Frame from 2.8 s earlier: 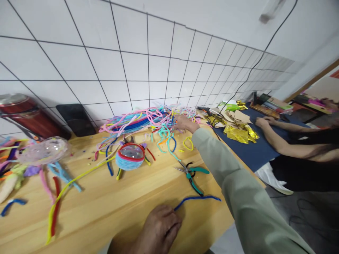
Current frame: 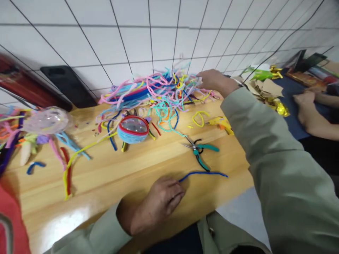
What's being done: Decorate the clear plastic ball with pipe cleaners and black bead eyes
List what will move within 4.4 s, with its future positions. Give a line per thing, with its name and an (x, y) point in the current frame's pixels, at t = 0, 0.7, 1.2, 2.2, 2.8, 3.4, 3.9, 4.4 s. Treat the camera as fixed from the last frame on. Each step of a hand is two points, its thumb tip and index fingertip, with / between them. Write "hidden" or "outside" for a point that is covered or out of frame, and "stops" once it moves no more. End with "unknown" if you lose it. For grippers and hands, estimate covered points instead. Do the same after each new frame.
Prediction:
left hand: (185, 194)/(182, 199) (186, 185)/(185, 185) (190, 183)/(184, 183) (181, 180)/(179, 181) (179, 183)/(179, 185) (182, 183)/(180, 183) stops

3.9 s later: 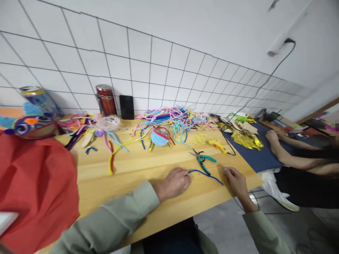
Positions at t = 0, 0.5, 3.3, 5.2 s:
left hand: (188, 181)/(185, 184) (189, 180)/(185, 184) (166, 109)/(164, 104) (175, 112)/(171, 103)

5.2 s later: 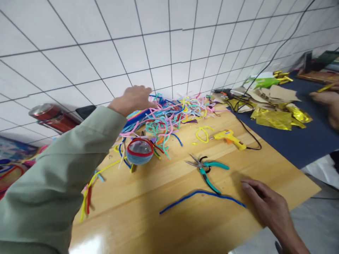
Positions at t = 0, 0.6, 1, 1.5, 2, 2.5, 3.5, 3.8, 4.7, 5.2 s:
long translucent glue stick: hidden hidden hidden hidden hidden hidden (192, 105) (325, 239) (263, 170) (208, 143)
teal-handled pliers: (203, 169) (203, 169) (203, 169) (203, 169) (203, 169) (203, 169) (203, 169) (203, 169) (205, 168) (209, 163)
tangled bunch of colorful pipe cleaners: (162, 116) (165, 110) (174, 99) (173, 109) (151, 120) stops
left hand: (158, 108)/(152, 96) (181, 108)/(180, 99) (174, 93)/(175, 88) (181, 104)/(179, 97) (190, 119)/(187, 115) (188, 106)/(187, 107) (188, 93)/(191, 95) (234, 204)/(227, 202) (193, 205)/(196, 206) (177, 186)/(181, 184)
right hand: (243, 184)/(242, 184) (245, 184)/(240, 184) (243, 184)/(240, 184) (243, 183)/(240, 184) (243, 184)/(238, 183) (245, 183)/(239, 182) (246, 182)/(240, 174) (250, 209)/(235, 187) (216, 166)/(211, 160) (223, 157)/(220, 156)

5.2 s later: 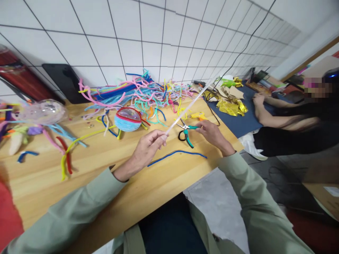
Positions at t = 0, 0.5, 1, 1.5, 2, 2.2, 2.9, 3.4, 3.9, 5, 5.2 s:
yellow hot glue gun: (199, 116) (199, 116) (199, 116) (199, 116) (199, 116) (199, 116) (199, 116) (199, 117) (185, 102) (154, 103) (152, 102)
long translucent glue stick: (191, 105) (185, 106) (189, 104) (191, 109) (186, 107) (191, 112) (218, 139) (236, 131) (230, 133) (223, 100) (220, 100)
teal-handled pliers: (187, 131) (199, 135) stops
short curled black pipe cleaner: (182, 135) (182, 135) (176, 115) (170, 97) stops
left hand: (167, 137)/(168, 139) (164, 136)/(165, 141) (164, 138)/(165, 142) (164, 140)/(167, 144) (163, 138)/(165, 141) (168, 142)/(169, 146) (174, 152)/(172, 161) (174, 155)/(170, 163) (181, 134)/(176, 127) (157, 102)/(160, 108) (157, 102)/(159, 107)

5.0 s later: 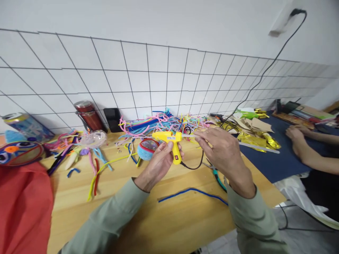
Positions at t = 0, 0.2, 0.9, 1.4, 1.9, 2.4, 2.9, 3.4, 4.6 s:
yellow hot glue gun: (171, 140) (170, 138) (169, 140) (171, 142) (170, 142) (171, 143) (169, 144) (166, 144) (167, 146)
long translucent glue stick: (236, 143) (233, 141) (237, 141) (232, 149) (229, 145) (229, 143) (228, 138) (229, 140) (254, 142)
left hand: (173, 141)/(175, 144) (173, 141)/(175, 142) (177, 144)/(177, 146) (181, 147)/(181, 150) (181, 147)/(183, 151) (180, 148)/(183, 149) (183, 150)/(184, 149) (178, 149)/(181, 145) (176, 153)/(183, 151)

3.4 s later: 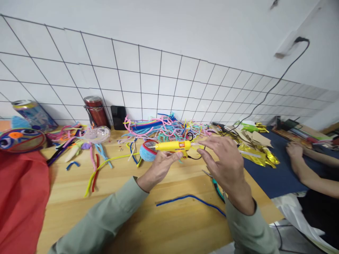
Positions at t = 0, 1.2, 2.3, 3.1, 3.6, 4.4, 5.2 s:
yellow hot glue gun: (175, 147) (177, 149) (176, 144) (177, 144) (178, 143) (180, 143) (182, 147)
long translucent glue stick: (236, 150) (261, 154) (245, 142) (228, 140) (215, 152) (224, 161) (218, 157)
left hand: (184, 153)/(186, 149) (183, 156)/(188, 156) (181, 150)/(182, 149) (183, 148)/(184, 149) (183, 150)/(182, 153) (183, 150)/(179, 152) (186, 153)/(181, 162)
right hand: (199, 148)/(197, 146) (199, 145)/(197, 146) (198, 138)/(194, 141) (196, 135)/(192, 138) (175, 160)/(171, 148) (174, 158)/(171, 155) (178, 163)/(176, 161)

